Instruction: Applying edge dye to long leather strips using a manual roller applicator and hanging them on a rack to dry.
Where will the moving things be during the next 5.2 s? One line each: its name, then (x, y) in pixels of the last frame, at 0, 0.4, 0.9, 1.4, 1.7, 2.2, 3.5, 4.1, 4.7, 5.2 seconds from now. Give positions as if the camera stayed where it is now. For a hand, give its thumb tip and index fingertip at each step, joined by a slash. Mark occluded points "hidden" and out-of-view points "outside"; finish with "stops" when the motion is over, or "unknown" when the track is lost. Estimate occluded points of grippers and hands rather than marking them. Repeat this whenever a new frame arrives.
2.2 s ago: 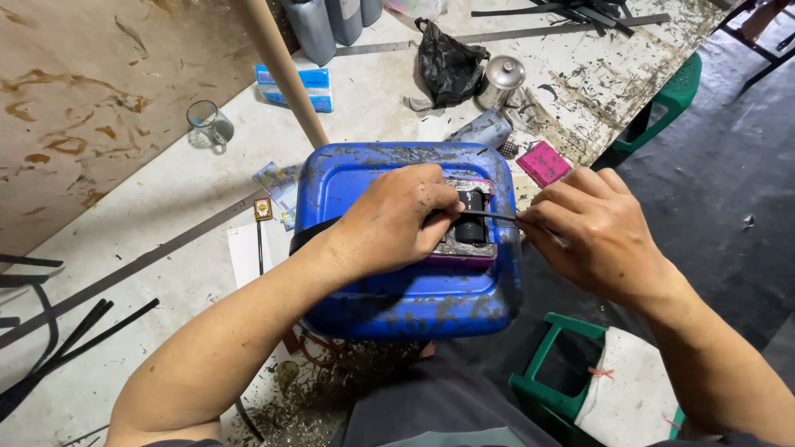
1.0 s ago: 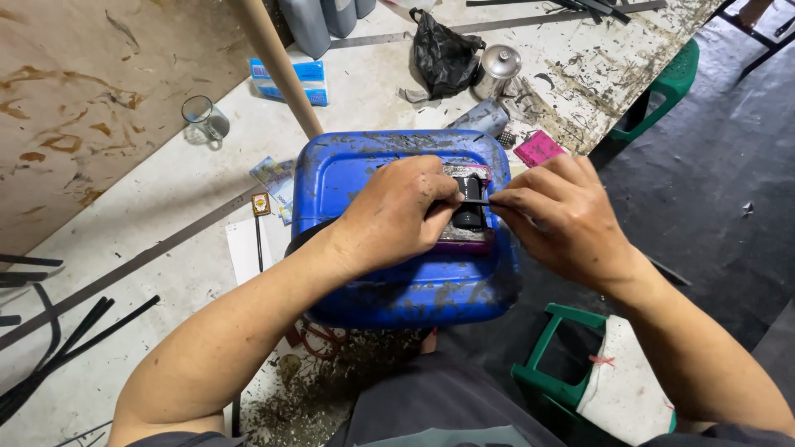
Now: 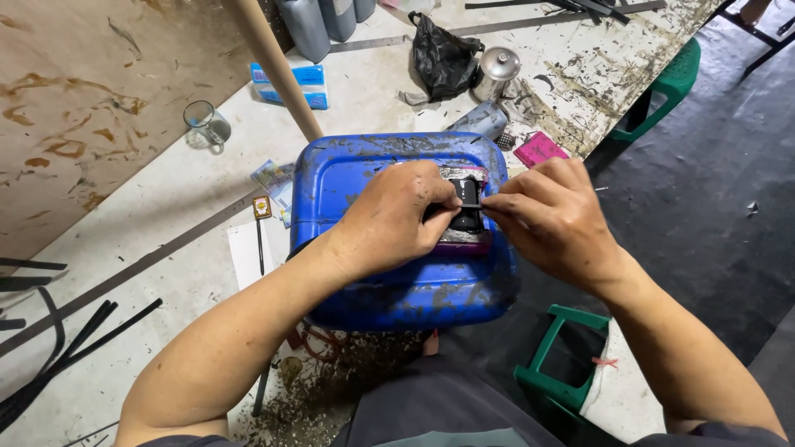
right hand: (491, 204)/(493, 205) (510, 208)/(509, 206) (514, 209)/(513, 208) (511, 210)/(512, 208) (491, 210)/(498, 209) (490, 212)/(497, 210) (494, 216)/(504, 208) (480, 210)/(488, 209) (483, 213)/(495, 212) (486, 209)/(497, 211)

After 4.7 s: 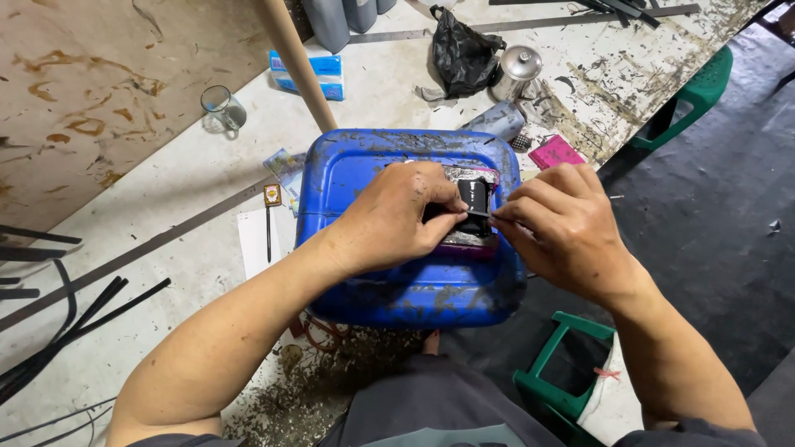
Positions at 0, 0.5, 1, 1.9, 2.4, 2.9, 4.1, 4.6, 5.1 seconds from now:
long black leather strip: (479, 215) (479, 214) (480, 214) (477, 209) (480, 213) (481, 212) (496, 215) (522, 219) (543, 221)
left hand: (463, 214)/(457, 213) (462, 214)/(457, 211) (463, 214)/(457, 212) (463, 213)/(459, 212) (464, 215)/(459, 212) (465, 214)/(458, 211) (465, 216)/(460, 224) (490, 221)/(481, 215) (512, 192)/(520, 201)
right hand: (492, 216)/(505, 216) (496, 213)/(507, 215) (496, 214)/(507, 215) (489, 215)/(496, 212) (493, 216)/(502, 214) (496, 215)/(504, 215) (515, 218)/(524, 218) (540, 217)/(549, 220) (561, 219)/(566, 227)

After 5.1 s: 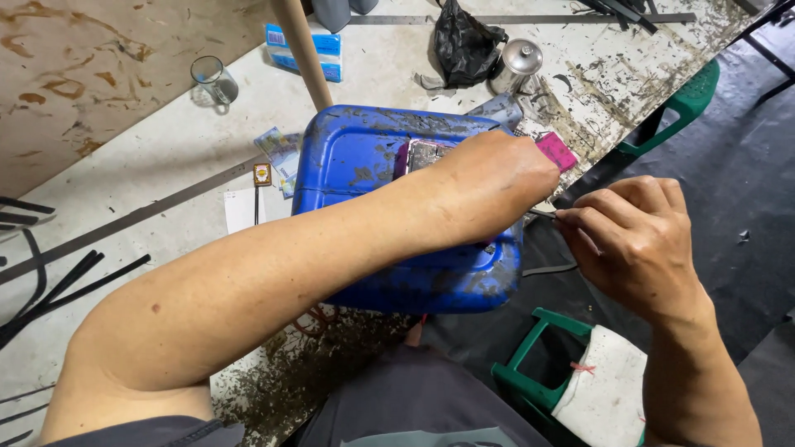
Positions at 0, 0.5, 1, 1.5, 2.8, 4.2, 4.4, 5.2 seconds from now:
long black leather strip: (542, 214) (553, 216) (561, 213) (550, 209) (546, 336) outside outside outside
left hand: (513, 184)/(520, 194) (527, 187)/(534, 200) (505, 184)/(533, 191) (507, 202)/(513, 203) (532, 340)/(522, 349) outside outside outside
right hand: (561, 213)/(565, 220) (568, 215)/(580, 226) (583, 216)/(610, 239) (578, 213)/(605, 250) (567, 358)/(572, 371) outside outside outside

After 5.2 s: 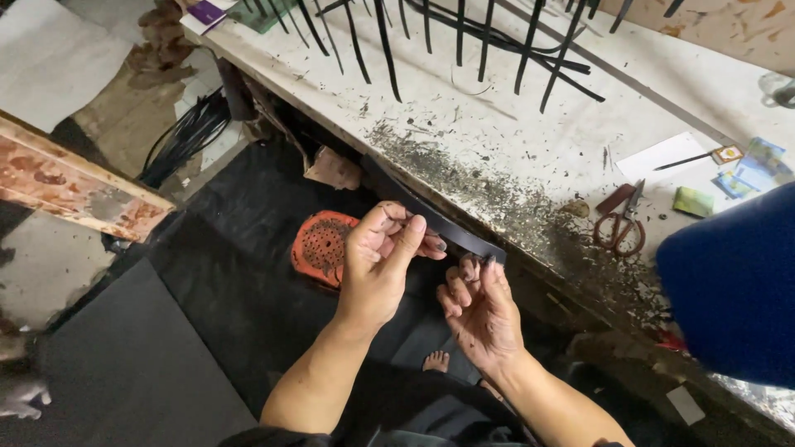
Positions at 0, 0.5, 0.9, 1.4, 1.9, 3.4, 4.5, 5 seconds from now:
long black leather strip: (435, 221) (392, 244) (382, 255) (379, 261) (383, 267) (378, 295) (397, 359) (392, 368)
left hand: (421, 222)/(420, 230) (405, 265)/(402, 262) (398, 274)/(395, 269) (395, 275)/(392, 268) (390, 276)/(387, 278) (390, 306)/(388, 305) (397, 371)/(392, 373) (387, 377)/(382, 377)
right hand: (491, 261)/(479, 278) (437, 268)/(431, 265) (428, 270)/(422, 270) (421, 267)/(417, 269) (425, 270)/(421, 274) (426, 296)/(426, 298) (438, 357)/(440, 359) (418, 372)/(422, 374)

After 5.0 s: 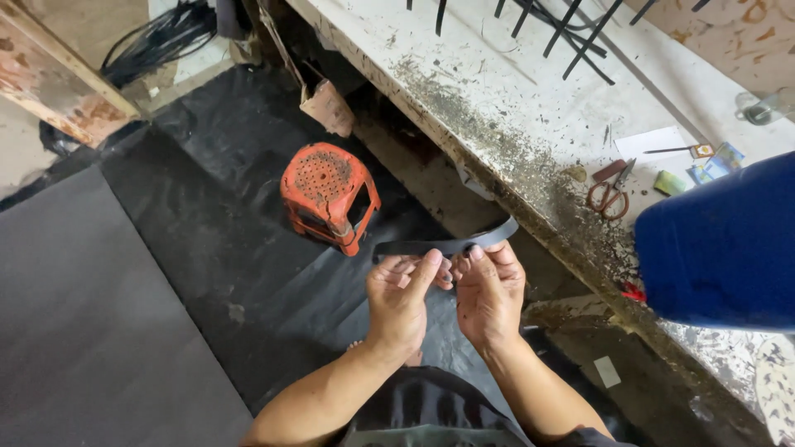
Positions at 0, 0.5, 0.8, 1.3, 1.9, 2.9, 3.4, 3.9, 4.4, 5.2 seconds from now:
long black leather strip: (447, 247) (412, 248) (411, 250) (423, 245) (425, 239) (437, 236) (462, 234) (468, 242) (481, 238) (532, 228)
left hand: (438, 257)/(433, 257) (389, 259)/(390, 273) (391, 260)/(392, 264) (387, 256)/(392, 266) (393, 253)/(395, 264) (392, 247)/(394, 261) (390, 253)/(391, 268) (418, 263)/(422, 271) (445, 269)/(443, 265) (511, 239)/(515, 236)
right hand: (477, 248)/(479, 251) (461, 248)/(464, 254) (447, 251)/(453, 253) (464, 244)/(467, 249) (462, 239)/(466, 248) (478, 235)/(477, 241) (496, 235)/(495, 240) (487, 243)/(489, 247) (489, 241)/(488, 241) (544, 227)/(540, 227)

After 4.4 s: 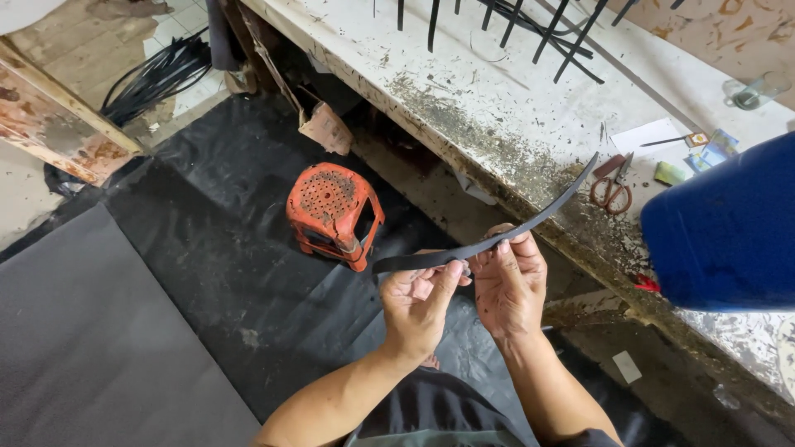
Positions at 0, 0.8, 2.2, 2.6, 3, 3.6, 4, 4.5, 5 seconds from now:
long black leather strip: (494, 240) (542, 225) outside outside outside outside outside outside outside
left hand: (462, 273)/(459, 269) (524, 238)/(528, 234) outside outside outside outside outside outside outside
right hand: (502, 242)/(502, 242) (554, 224)/(550, 225) outside outside outside outside outside outside (767, 292)/(762, 298)

